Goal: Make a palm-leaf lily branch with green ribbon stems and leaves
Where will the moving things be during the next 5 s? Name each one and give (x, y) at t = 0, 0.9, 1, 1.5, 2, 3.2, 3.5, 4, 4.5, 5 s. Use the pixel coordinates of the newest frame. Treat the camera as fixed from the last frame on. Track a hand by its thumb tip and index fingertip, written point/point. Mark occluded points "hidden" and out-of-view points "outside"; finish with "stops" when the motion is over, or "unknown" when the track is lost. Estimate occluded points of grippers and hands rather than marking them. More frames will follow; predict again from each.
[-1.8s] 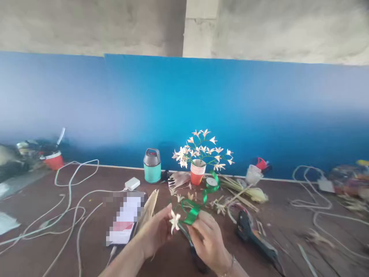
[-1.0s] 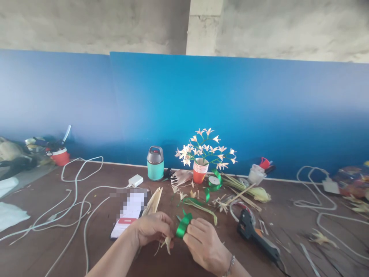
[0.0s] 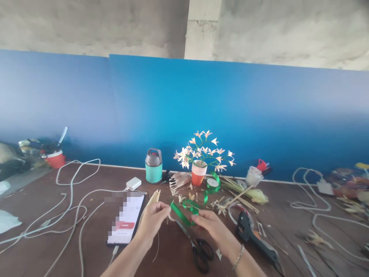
palm-leaf lily with thin stem: (175, 229) (180, 231) (181, 232) (184, 236) (184, 237) (174, 224) stops
green satin ribbon: (182, 214) (189, 208) stops
black hot glue gun: (249, 232) (251, 211) (233, 208) (207, 210) (206, 212) (197, 224) stops
right hand: (192, 219)/(192, 226) (237, 216)/(239, 210) (215, 214)/(218, 210) (188, 220)/(192, 222) (189, 219)/(192, 223) (192, 227)/(192, 224) (190, 226)/(193, 230) (190, 226)/(192, 229) (193, 226)/(194, 230) (193, 225)/(196, 231)

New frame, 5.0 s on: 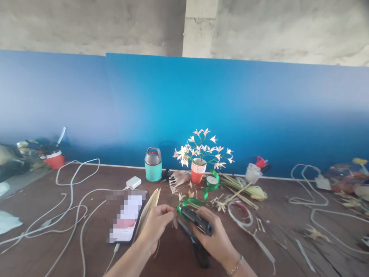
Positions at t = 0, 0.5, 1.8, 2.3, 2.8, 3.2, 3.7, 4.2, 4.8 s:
green satin ribbon: (189, 203) (189, 203) (187, 209) (187, 214) (187, 219) (189, 219) (192, 219) (192, 216) (194, 214)
black hot glue gun: (198, 221) (200, 217) (250, 232) stops
left hand: (176, 214)/(177, 218) (176, 212)/(177, 216) (182, 217)/(180, 223) (175, 225)/(179, 228) (180, 230)/(184, 238) (185, 228)/(185, 239) (186, 228)/(187, 238) (181, 218)/(182, 220) (181, 221)/(183, 224)
right hand: (193, 222)/(196, 227) (195, 221)/(196, 220) (193, 226)/(187, 225) (193, 225)/(190, 231) (191, 214)/(189, 218) (191, 223)/(194, 228) (194, 229)/(196, 232) (203, 213)/(191, 201) (187, 216)/(189, 223)

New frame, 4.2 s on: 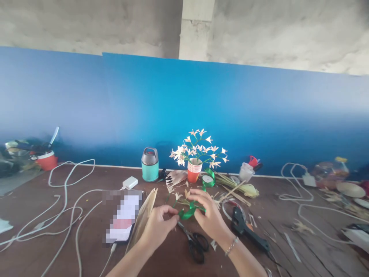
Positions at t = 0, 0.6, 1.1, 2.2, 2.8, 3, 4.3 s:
palm-leaf lily with thin stem: hidden hidden (179, 235) (190, 217) (188, 216) (186, 217) (177, 230)
green satin ribbon: (187, 212) (189, 211) (191, 208) (194, 227) (191, 229) (191, 229) (186, 214)
left hand: (177, 215)/(178, 218) (178, 219)/(180, 222) (180, 211)/(179, 223) (178, 212)/(177, 223) (185, 219)/(184, 230) (187, 221)/(185, 231) (178, 220)/(180, 225)
right hand: (198, 210)/(187, 199) (183, 214)/(185, 220) (183, 223)/(187, 228) (192, 213)/(190, 215) (192, 211)/(189, 218) (191, 213)/(190, 220) (182, 221)/(184, 223)

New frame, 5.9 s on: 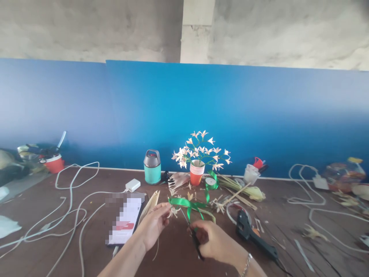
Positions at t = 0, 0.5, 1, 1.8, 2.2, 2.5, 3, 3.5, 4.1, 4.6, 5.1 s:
palm-leaf lily with thin stem: (174, 212) (177, 216) (180, 223) (181, 221) (172, 219) (178, 217) (183, 208) (182, 208) (164, 194) (163, 195) (169, 199)
black-handled scissors: (193, 233) (194, 234) (194, 235) (194, 230) (211, 213) (198, 214) (203, 213) (201, 214) (193, 227) (192, 230) (189, 226)
left hand: (170, 205)/(169, 208) (174, 209)/(170, 214) (180, 215)/(176, 222) (179, 212)/(176, 217) (173, 216)/(178, 219) (179, 224)/(186, 224) (183, 224)/(184, 227) (187, 223)/(187, 223) (169, 202)/(169, 207) (168, 202)/(168, 205) (174, 211)/(173, 214)
right hand: (201, 252)/(188, 235) (197, 254)/(191, 234) (196, 252)/(188, 236) (196, 246)/(187, 228) (211, 224)/(203, 216) (188, 218)/(193, 217) (190, 219)/(197, 212) (188, 220)/(196, 212) (192, 238)/(190, 231) (191, 241)/(189, 234) (191, 236)/(187, 231)

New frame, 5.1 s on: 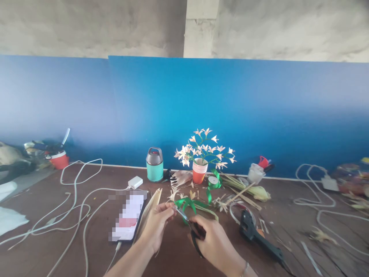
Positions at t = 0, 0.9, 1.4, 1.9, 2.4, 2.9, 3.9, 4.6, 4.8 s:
right hand: (194, 235)/(189, 229) (203, 233)/(190, 224) (203, 233)/(191, 224) (205, 233)/(192, 224) (204, 234)/(193, 229) (204, 234)/(192, 226) (205, 234)/(195, 230) (200, 231)/(196, 233) (197, 232)/(194, 233)

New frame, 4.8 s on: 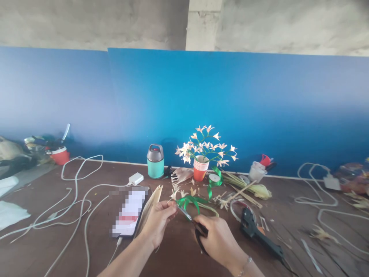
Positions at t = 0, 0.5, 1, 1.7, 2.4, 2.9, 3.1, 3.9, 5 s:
palm-leaf lily with thin stem: (174, 195) (174, 195) (174, 195) (167, 193) (191, 231) (191, 235) (192, 237) (176, 205) (183, 214)
green satin ribbon: (189, 200) (189, 200) (189, 201) (186, 195) (194, 207) (193, 213) (193, 213) (187, 201) (192, 206)
black-handled scissors: (194, 223) (195, 223) (195, 223) (200, 227) (206, 214) (205, 217) (205, 217) (205, 228) (202, 231)
left hand: (180, 206)/(176, 212) (180, 207)/(176, 213) (180, 206)/(177, 213) (171, 200)/(171, 203) (182, 221)/(186, 217) (190, 225)/(187, 228) (191, 227)/(187, 229) (171, 198)/(171, 202) (179, 206)/(176, 211)
right hand: (198, 228)/(195, 229) (199, 227)/(197, 230) (198, 227)/(197, 231) (193, 232)/(193, 228) (196, 220)/(198, 222) (196, 224)/(198, 226) (195, 224)/(197, 225) (204, 238)/(198, 235) (200, 237)/(196, 237)

